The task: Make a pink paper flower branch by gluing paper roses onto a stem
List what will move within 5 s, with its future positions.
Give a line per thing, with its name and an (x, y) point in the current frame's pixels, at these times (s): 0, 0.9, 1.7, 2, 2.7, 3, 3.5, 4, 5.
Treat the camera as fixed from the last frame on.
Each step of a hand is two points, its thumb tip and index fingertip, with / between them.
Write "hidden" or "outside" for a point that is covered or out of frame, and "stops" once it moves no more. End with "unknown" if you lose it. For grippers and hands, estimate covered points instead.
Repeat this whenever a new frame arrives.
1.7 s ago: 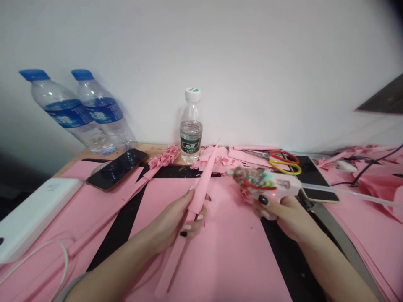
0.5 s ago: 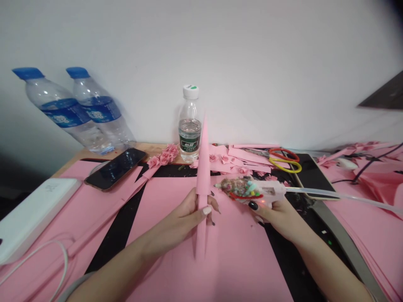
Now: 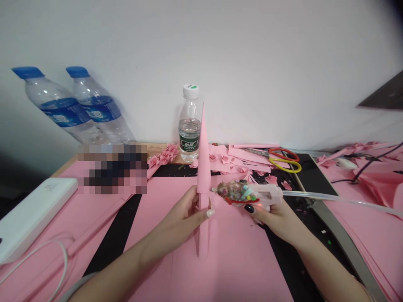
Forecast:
pink paper stem with pointed cone tip: (204, 189) (204, 189) (199, 186) (197, 184) (195, 186) (193, 183) (198, 186) (205, 188) (208, 193)
hot glue gun with colorful crusted nozzle: (249, 194) (248, 194) (256, 181) (261, 175) (269, 166) (269, 173) stops
small pink paper rose: (225, 159) (225, 159) (225, 159) (225, 159) (225, 159) (225, 159) (226, 157) (224, 189) (216, 198)
left hand: (216, 208)/(213, 201) (218, 210)/(214, 201) (210, 200)/(205, 205) (207, 198)/(203, 203) (200, 196)/(202, 201) (198, 195)/(197, 201) (202, 198)/(201, 204) (212, 204)/(211, 203) (215, 214)/(213, 217)
right hand: (244, 205)/(241, 207) (243, 203)/(241, 206) (255, 190)/(252, 175) unknown

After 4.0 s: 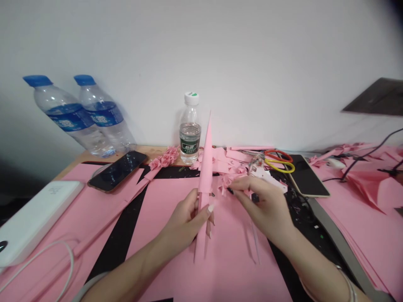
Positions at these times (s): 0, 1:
small pink paper rose: (224, 186) (217, 194)
left hand: (213, 202)/(212, 202) (216, 212)/(214, 215)
right hand: (238, 185)/(232, 190) (231, 197)/(225, 201)

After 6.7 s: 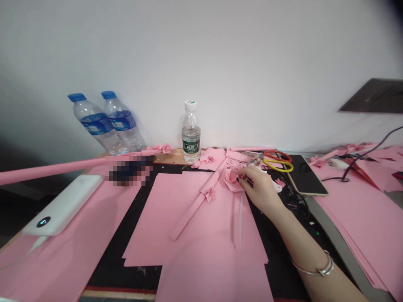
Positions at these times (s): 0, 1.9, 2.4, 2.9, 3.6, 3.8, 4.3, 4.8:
hot glue gun with colorful crusted nozzle: (259, 166) (259, 166) (259, 166) (259, 166) (257, 168) (257, 170) (281, 158) (285, 157)
long pink paper branch with rose cluster: hidden hidden hidden (166, 108) (178, 179) (174, 179) (172, 176) (166, 176)
large pink paper rose: (232, 177) (231, 177) (241, 162) (221, 151) stops
right hand: (241, 178)/(235, 176) (242, 177)/(235, 176) (253, 166)/(249, 160) (257, 153)/(252, 145) (262, 182)/(262, 171) (262, 182)/(262, 170) (276, 170)/(275, 172) (273, 169)/(275, 175)

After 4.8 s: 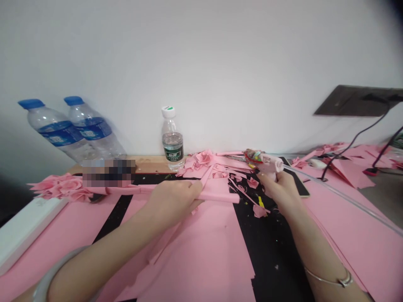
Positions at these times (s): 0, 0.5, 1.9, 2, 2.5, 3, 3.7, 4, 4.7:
hot glue gun with colorful crusted nozzle: (264, 164) (250, 170) (233, 193) (232, 192) (233, 195) (234, 196) (233, 192) stops
long pink paper branch with rose cluster: (142, 190) (117, 203) (112, 194) stops
left hand: (193, 195)/(189, 200) (171, 198)/(173, 204) (168, 194)/(156, 201) (168, 193)/(156, 200) (168, 193)/(155, 200) (171, 194)/(157, 200) (169, 196)/(157, 201) stops
right hand: (257, 174)/(260, 180) (243, 178)/(248, 183) (230, 205)/(227, 212) (230, 205)/(224, 210) (228, 208)/(227, 213) (227, 211)/(220, 209) (229, 203)/(225, 207) (229, 202)/(226, 208) (229, 202)/(235, 215)

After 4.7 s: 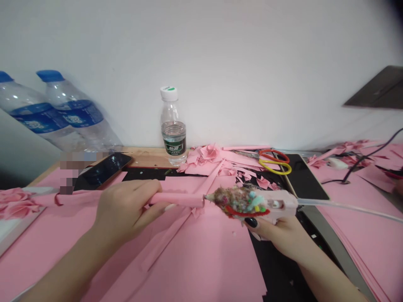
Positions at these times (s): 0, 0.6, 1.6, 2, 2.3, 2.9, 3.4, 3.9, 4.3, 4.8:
right hand: (246, 214)/(249, 226) (248, 217)/(252, 231) (248, 219)/(255, 235) (249, 217)/(244, 224) (248, 213)/(243, 219) (247, 216)/(254, 230) (246, 218)/(261, 235) (247, 223)/(261, 239) (249, 212)/(246, 216) (245, 215)/(254, 227)

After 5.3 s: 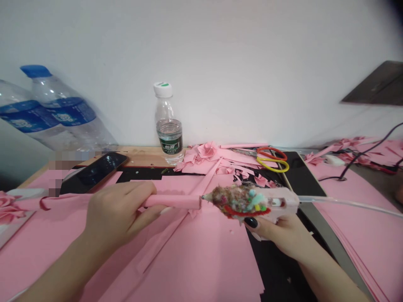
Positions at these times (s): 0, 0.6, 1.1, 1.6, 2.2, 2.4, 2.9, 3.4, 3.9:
right hand: (245, 214)/(238, 218) (244, 221)/(245, 231) (246, 219)/(251, 233) (245, 216)/(257, 233) (247, 217)/(255, 231) (245, 217)/(245, 226) (247, 215)/(253, 229) (247, 219)/(257, 236) (248, 224)/(253, 240)

